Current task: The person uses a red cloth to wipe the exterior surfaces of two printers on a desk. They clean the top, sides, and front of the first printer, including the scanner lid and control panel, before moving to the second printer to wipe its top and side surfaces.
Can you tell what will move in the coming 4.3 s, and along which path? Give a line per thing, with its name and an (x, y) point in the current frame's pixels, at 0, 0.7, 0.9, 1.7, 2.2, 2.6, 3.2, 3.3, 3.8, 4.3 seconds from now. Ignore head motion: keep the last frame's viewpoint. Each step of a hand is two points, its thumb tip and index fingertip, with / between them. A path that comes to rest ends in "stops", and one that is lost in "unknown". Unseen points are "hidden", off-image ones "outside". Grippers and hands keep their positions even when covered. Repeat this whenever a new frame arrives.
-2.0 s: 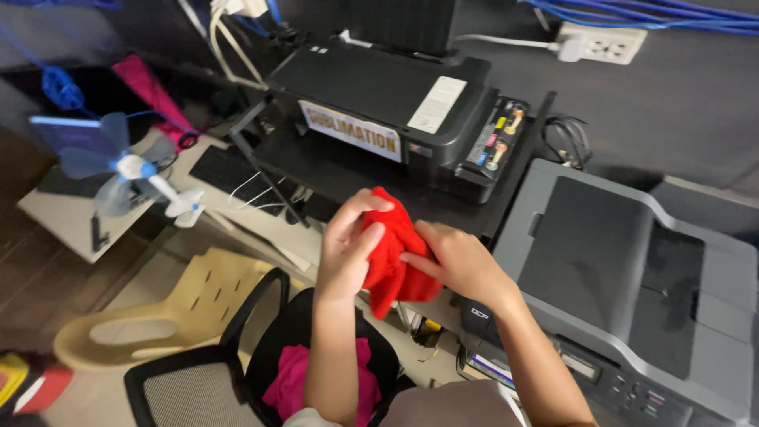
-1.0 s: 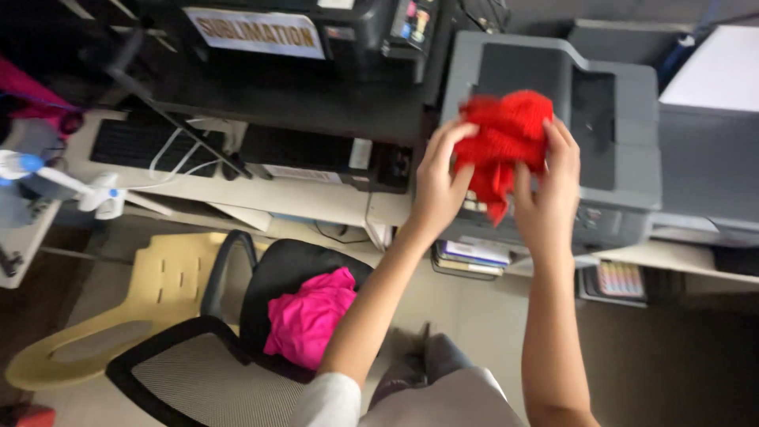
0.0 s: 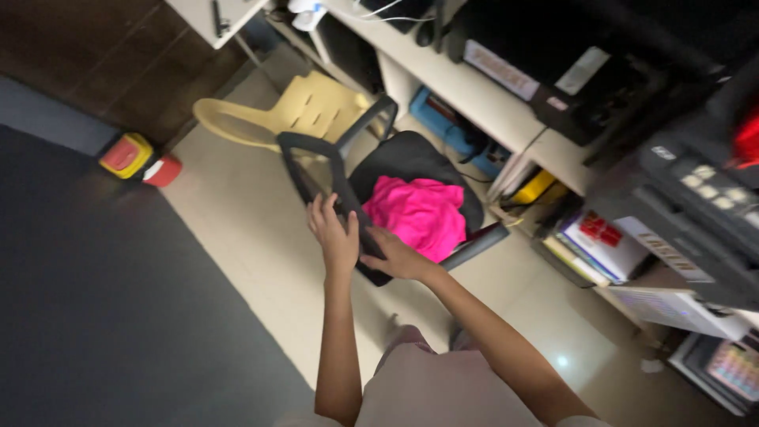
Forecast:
red cloth: (748, 136) (748, 136) (748, 136) (748, 136) (748, 136) (748, 136) (748, 136) (748, 136) (748, 136) outside
black mesh office chair: (389, 199) (386, 193) (389, 194) (360, 246) (351, 275) (370, 270) (496, 313) (496, 313) hidden hidden
left hand: (354, 214)/(333, 195) (357, 224)/(353, 225) (357, 227)/(353, 228) (337, 301)/(338, 307) (329, 331)/(324, 338) (363, 302)/(329, 298) (524, 217)/(515, 195) (573, 207)/(566, 182) outside outside
right hand: (364, 259)/(367, 226) (367, 251)/(355, 222) (368, 259)/(357, 227) (363, 325)/(339, 300) (351, 353)/(331, 330) (377, 326)/(361, 305) (530, 225)/(524, 197) (577, 216)/(576, 185) outside outside

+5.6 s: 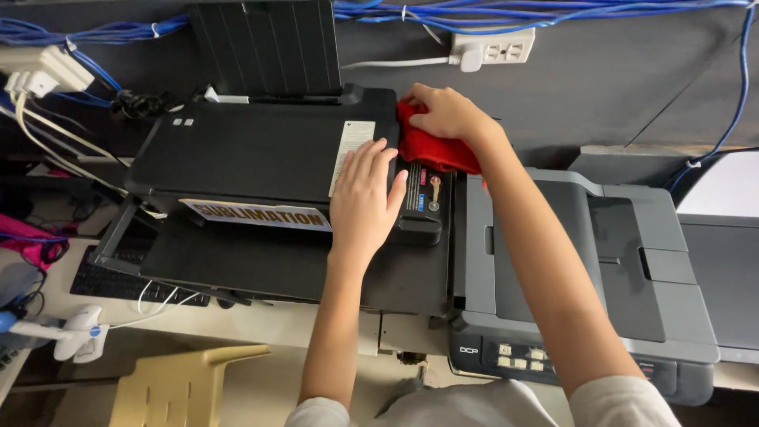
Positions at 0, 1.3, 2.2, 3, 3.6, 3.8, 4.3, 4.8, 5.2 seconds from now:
red cloth: (434, 145) (424, 193) (436, 167) (432, 186) (494, 169) (460, 169) (445, 137) (438, 156) (445, 156)
left hand: (402, 171)/(390, 149) (386, 171)/(385, 151) (398, 174)/(391, 157) (411, 179)/(404, 176) (413, 182)/(408, 173) stops
right hand: (413, 117)/(405, 94) (398, 222)/(397, 178) (415, 130)/(414, 84) (426, 137)/(435, 123) (519, 131)/(522, 121) (466, 140)/(454, 122) (447, 153)/(443, 144) (450, 178)/(441, 171) (456, 170)/(446, 154)

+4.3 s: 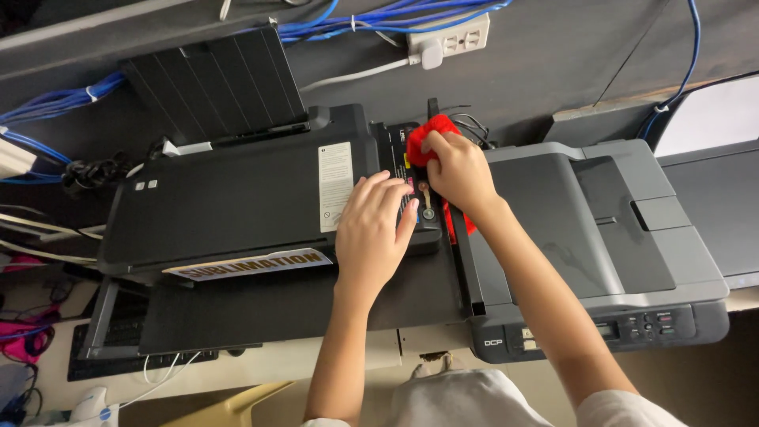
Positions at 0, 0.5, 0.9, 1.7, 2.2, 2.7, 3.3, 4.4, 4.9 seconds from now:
red cloth: (436, 145) (435, 167) (440, 166) (443, 229) (415, 143) (434, 161) (454, 188) (432, 227) (427, 247)
left hand: (415, 200)/(406, 191) (417, 204)/(407, 192) (416, 205)/(406, 193) (413, 201)/(404, 191) (413, 203)/(405, 195) (412, 200)/(403, 190) (382, 191)/(385, 168) (390, 197)/(392, 182) (385, 262)/(396, 254)
right hand: (437, 159)/(430, 150) (446, 184)/(436, 179) (449, 174)/(437, 160) (460, 249)/(442, 233) (402, 145)/(400, 119) (424, 197)/(413, 167) (467, 169)/(471, 167) (433, 269)/(409, 247) (455, 258)/(453, 246)

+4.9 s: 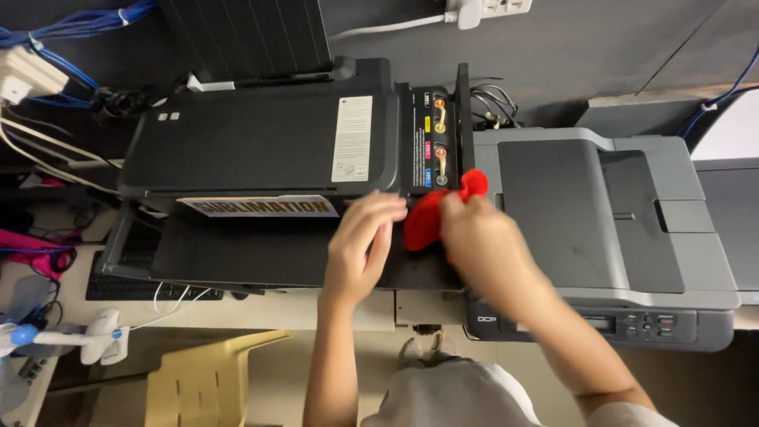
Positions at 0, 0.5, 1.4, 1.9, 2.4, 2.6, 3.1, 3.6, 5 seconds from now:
red cloth: (434, 215) (471, 242) (369, 257) (332, 276) (371, 268) (383, 275) (397, 260) (436, 224) (432, 239)
left hand: (389, 218)/(401, 211) (419, 289)/(424, 253) (312, 270)/(314, 249) (279, 250)/(278, 241) (302, 242)/(308, 234) (318, 235)/(321, 224) (347, 213)/(346, 205) (349, 207)/(349, 202) (345, 158)/(334, 130)
right hand: (461, 229)/(461, 217) (523, 251)/(521, 235) (388, 213)/(445, 200) (338, 234)/(372, 212) (377, 233)/(407, 210) (374, 242)/(399, 218) (406, 243)/(404, 218) (456, 182)/(467, 169) (392, 53)/(410, 64)

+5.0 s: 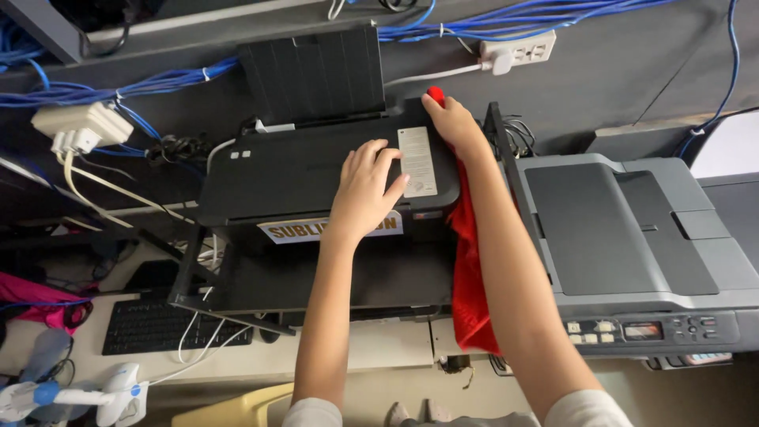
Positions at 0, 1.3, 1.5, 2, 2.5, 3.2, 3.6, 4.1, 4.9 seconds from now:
red cloth: (471, 255) (469, 245) (469, 219) (470, 233) (469, 213) (406, 227) (394, 212) (413, 210) (358, 190)
left hand: (408, 177)/(397, 155) (405, 178)/(392, 158) (396, 182)/(378, 169) (372, 174)/(370, 173) (357, 175)/(350, 168) (259, 171)/(263, 167) (273, 177)/(260, 163) (259, 161)/(257, 158) (205, 152)/(201, 139)
right hand: (427, 96)/(438, 106) (408, 124)/(401, 109) (395, 170)/(384, 158) (398, 126)/(396, 98) (397, 150)/(403, 117) (272, 200)/(265, 178) (350, 143)/(356, 116) (352, 142)/(378, 109) (230, 161)/(224, 135)

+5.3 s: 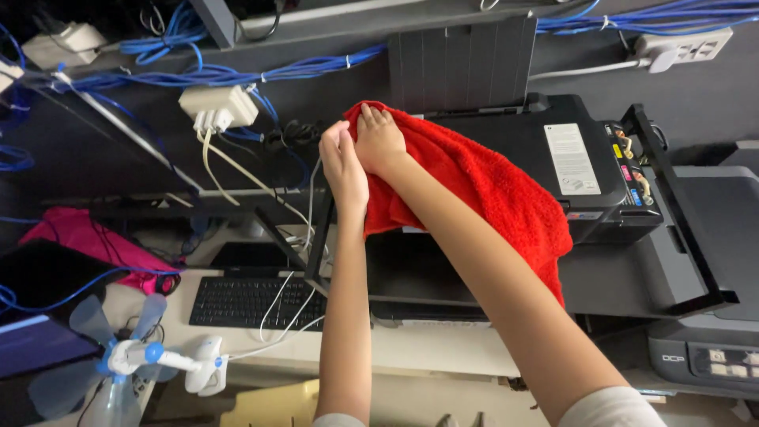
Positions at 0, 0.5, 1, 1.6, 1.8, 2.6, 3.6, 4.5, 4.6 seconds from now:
red cloth: (468, 190) (472, 194) (470, 184) (468, 202) (500, 213) (500, 173) (488, 157) (517, 165) (518, 162)
left hand: (343, 132)/(346, 123) (347, 133)/(351, 126) (354, 151)/(343, 133) (352, 168)/(350, 147) (385, 172)/(378, 154) (382, 87)/(389, 95) (350, 77)/(375, 85) (403, 97)/(395, 71) (408, 102)/(399, 73)
right hand: (347, 136)/(362, 110) (351, 132)/(365, 118) (351, 138)/(368, 120) (373, 215)/(353, 178) (431, 215)/(409, 169) (422, 19)/(415, 4) (406, 58)/(376, 45) (509, 91)/(463, 88) (507, 100)/(466, 79)

